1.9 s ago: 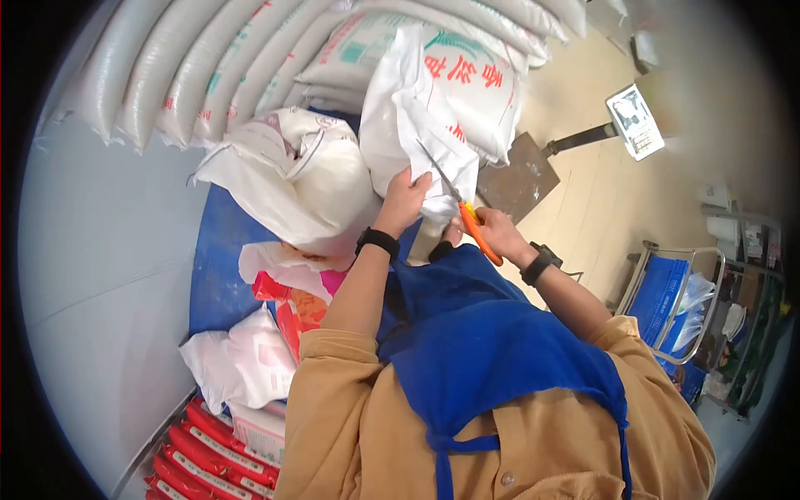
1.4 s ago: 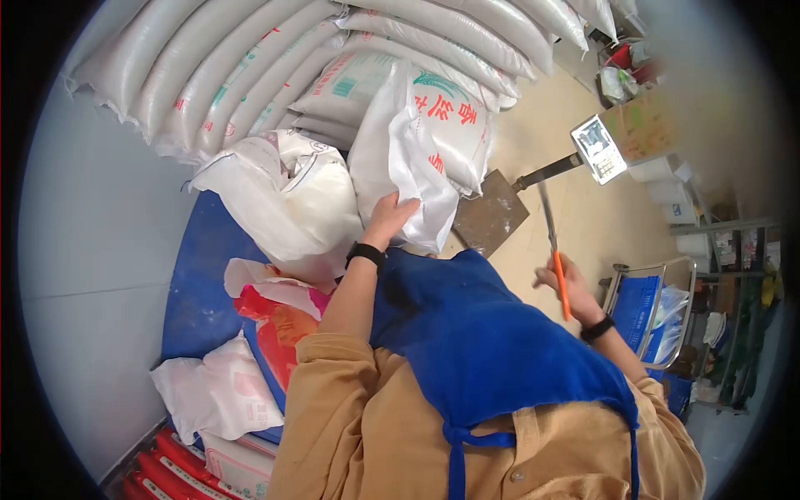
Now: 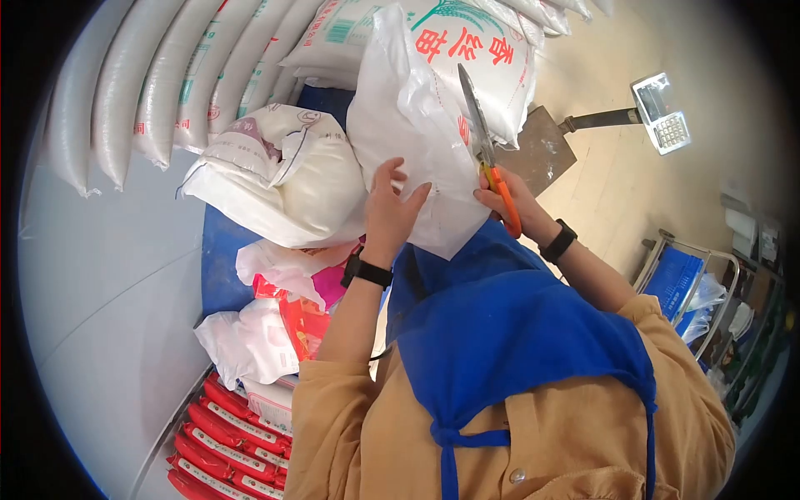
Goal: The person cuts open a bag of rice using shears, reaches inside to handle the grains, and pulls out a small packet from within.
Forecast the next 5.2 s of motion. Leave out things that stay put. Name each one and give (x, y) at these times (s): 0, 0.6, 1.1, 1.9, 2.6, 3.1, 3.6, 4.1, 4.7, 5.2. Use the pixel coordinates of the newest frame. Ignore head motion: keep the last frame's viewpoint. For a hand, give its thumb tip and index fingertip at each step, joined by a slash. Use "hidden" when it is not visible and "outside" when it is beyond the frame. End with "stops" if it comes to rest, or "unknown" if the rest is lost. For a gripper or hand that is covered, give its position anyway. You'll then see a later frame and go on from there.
orange and yellow shears: (488, 156) (497, 146) (521, 192) (467, 258) (461, 212) (480, 171) (464, 143) (463, 265) (453, 257) (449, 220)
white woven rice sack with red print: (419, 144) (420, 135) (416, 140) (412, 156) (409, 147) (411, 164) (420, 158) (417, 161) (411, 164) (403, 141)
left hand: (421, 180)/(410, 167) (382, 188)/(378, 188) (428, 183)/(424, 184) (422, 181)/(426, 179) (436, 187)/(426, 181) (419, 200)/(419, 197) (412, 188)/(404, 194) (414, 191)/(416, 197) (414, 185)/(419, 194) (411, 162)/(420, 166)
right hand: (477, 193)/(487, 189) (481, 182)/(490, 179) (507, 242)/(510, 214) (466, 273)/(467, 290) (460, 202)/(454, 209) (454, 194)/(474, 194) (457, 171)/(466, 164) (453, 298)/(451, 296) (446, 278)/(450, 288) (437, 245)/(440, 239)

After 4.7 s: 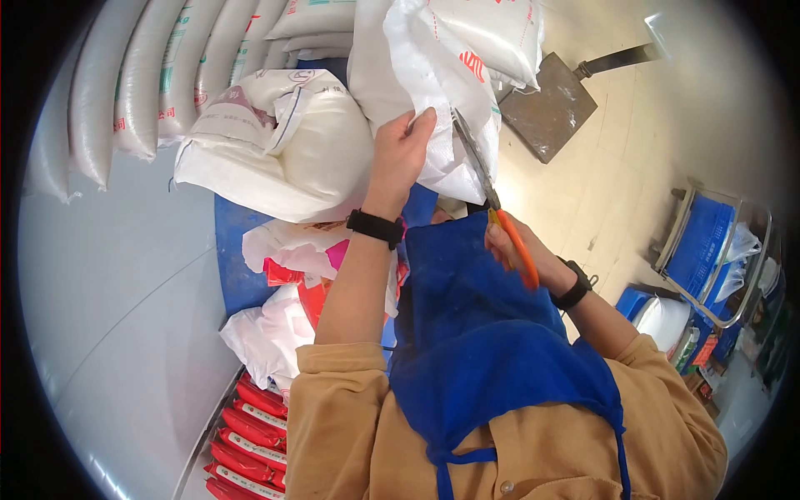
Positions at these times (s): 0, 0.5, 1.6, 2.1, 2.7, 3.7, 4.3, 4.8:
orange and yellow shears: (492, 200) (480, 158) (447, 65) (453, 60) (466, 73) (495, 185) (483, 149) (494, 147)
white woven rice sack with red print: (425, 87) (411, 66) (435, 91) (446, 88) (440, 90) (426, 76) (420, 58) (435, 54)
left hand: (433, 110)/(441, 125) (424, 87)/(436, 94) (431, 104)/(418, 125) (434, 91)/(425, 109) (438, 107)/(407, 124) (431, 89)/(429, 98) (426, 77)/(426, 87) (422, 63)/(428, 70)
right hand: (488, 225)/(493, 241) (471, 188)/(472, 184) (456, 100)/(472, 89) (476, 88)/(483, 74) (479, 100)/(475, 85) (486, 219)/(495, 219) (475, 175)/(483, 177) (492, 178)/(502, 179)

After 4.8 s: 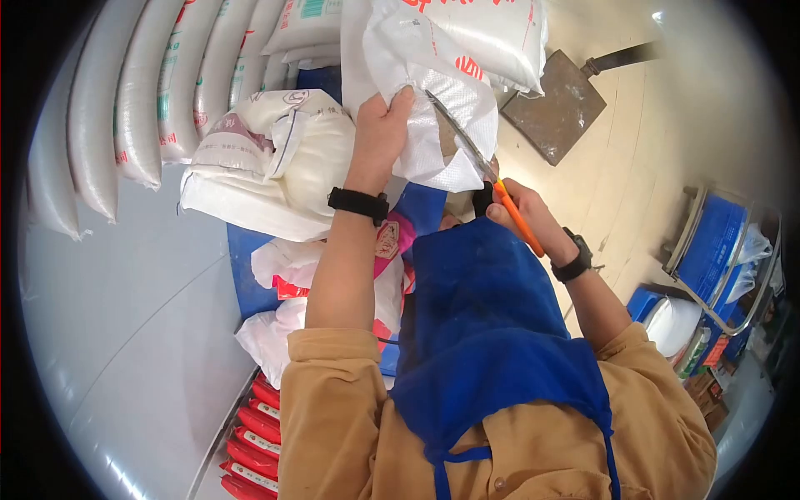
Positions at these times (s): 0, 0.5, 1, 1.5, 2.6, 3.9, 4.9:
orange and yellow shears: (489, 172) (504, 31) (483, 58) (495, 203) (475, 164) (612, 67) (476, 184)
white woven rice sack with red print: (422, 77) (421, 99) (427, 112) (416, 105) (401, 87) (402, 84) (394, 93)
left hand: (409, 90)/(417, 94) (419, 119)/(405, 138) (413, 130)/(405, 146) (409, 126)/(415, 131) (417, 113)/(412, 126) (396, 125)/(397, 118) (396, 114)/(405, 113)
right hand: (486, 206)/(498, 204) (474, 61)/(498, 72) (475, 103)/(480, 97) (485, 252)/(494, 244) (466, 190)/(470, 196) (617, 108)/(603, 121) (480, 210)/(493, 230)

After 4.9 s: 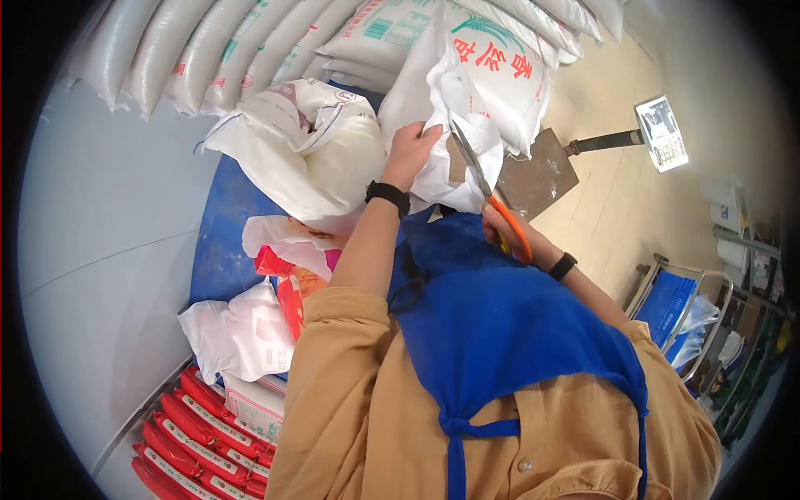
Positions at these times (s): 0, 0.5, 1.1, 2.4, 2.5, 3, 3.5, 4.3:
orange and yellow shears: (485, 190) (487, 188) (535, 18) (503, 195) (503, 202) (484, 188) (477, 161) (485, 170)
white woven rice sack with red print: (441, 115) (444, 110) (446, 140) (449, 119) (448, 117) (443, 114) (442, 97) (444, 100)
left hand: (439, 130)/(442, 133) (444, 123)/(444, 129) (450, 169)/(445, 168) (442, 124)/(436, 142) (440, 123)/(436, 144) (439, 124)/(436, 146) (446, 113)/(442, 128) (440, 108)/(436, 127)
right hand: (487, 207)/(489, 229) (490, 203)/(488, 225) (527, 14)/(513, 40) (504, 222)/(506, 225) (505, 223)/(500, 234) (483, 207)/(476, 213) (474, 174)/(467, 194) (481, 189)/(481, 202)

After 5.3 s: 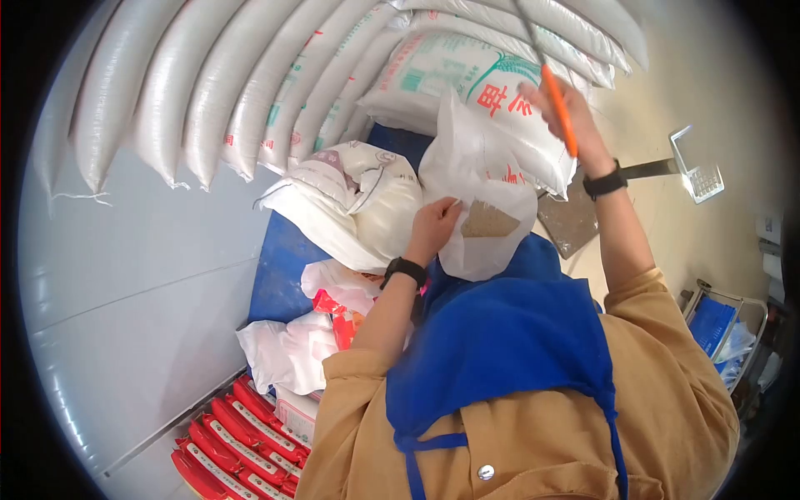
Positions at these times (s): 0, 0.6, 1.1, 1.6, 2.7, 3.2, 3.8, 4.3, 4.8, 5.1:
orange and yellow shears: (541, 62) (506, 139) (511, 226) (517, 254) (499, 211) (526, 144) (512, 140) (529, 240) (505, 232) (502, 228)
white woven rice sack with red print: (475, 190) (478, 179) (470, 181) (472, 186) (467, 171) (478, 192) (481, 185) (481, 186) (475, 182) (472, 179)
left hand: (456, 206)/(456, 206) (463, 182)/(453, 189) (463, 183)/(457, 193) (463, 185)/(462, 189) (474, 189)/(467, 192) (458, 193)/(456, 194) (463, 182)/(465, 186) (463, 179)/(468, 181) (461, 177)/(468, 180) (459, 172)/(467, 176)
right hand: (520, 92)/(541, 102) (511, 176)/(513, 169) (512, 263)/(518, 249) (517, 279)/(517, 281) (503, 222)/(502, 222) (517, 171)/(533, 167) (511, 172)/(518, 167) (526, 268)/(529, 268) (505, 244)/(507, 264) (502, 241)/(503, 258)

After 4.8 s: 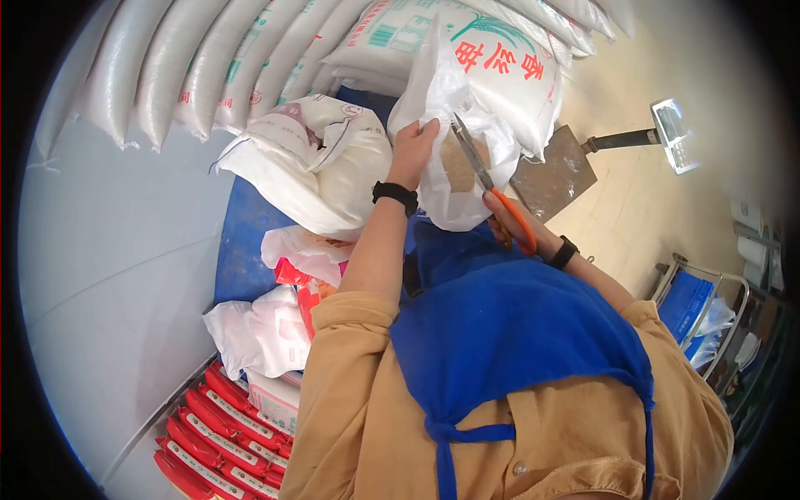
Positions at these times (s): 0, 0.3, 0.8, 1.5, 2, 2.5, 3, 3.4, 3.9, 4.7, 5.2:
orange and yellow shears: (486, 181) (484, 176) (499, 93) (451, 97) (469, 76) (477, 66) (500, 165) (487, 169) (473, 151) outside (485, 173)
white woven rice sack with red print: (452, 127) (449, 125) (443, 135) (450, 140) (458, 123) (464, 112) (456, 126) (452, 124) (450, 117) (458, 128) (455, 134)
left hand: (436, 121)/(444, 126) (435, 117)/(443, 122) (454, 163)/(453, 167) (434, 113)/(422, 123) (428, 119)/(418, 137) (440, 105)/(424, 117) (436, 99)/(441, 109) (435, 101)/(440, 111) (435, 95)/(440, 103) (421, 109)/(425, 116) (426, 107)/(432, 114)
right hand: (488, 194)/(490, 217) (485, 189)/(485, 209) (491, 94)/(481, 107) (452, 117)/(465, 109) (473, 107)/(475, 103) (486, 86)/(492, 87) (501, 190)/(507, 205) (490, 180)/(497, 209) (475, 160)/(474, 183) outside (491, 186)/(491, 211)

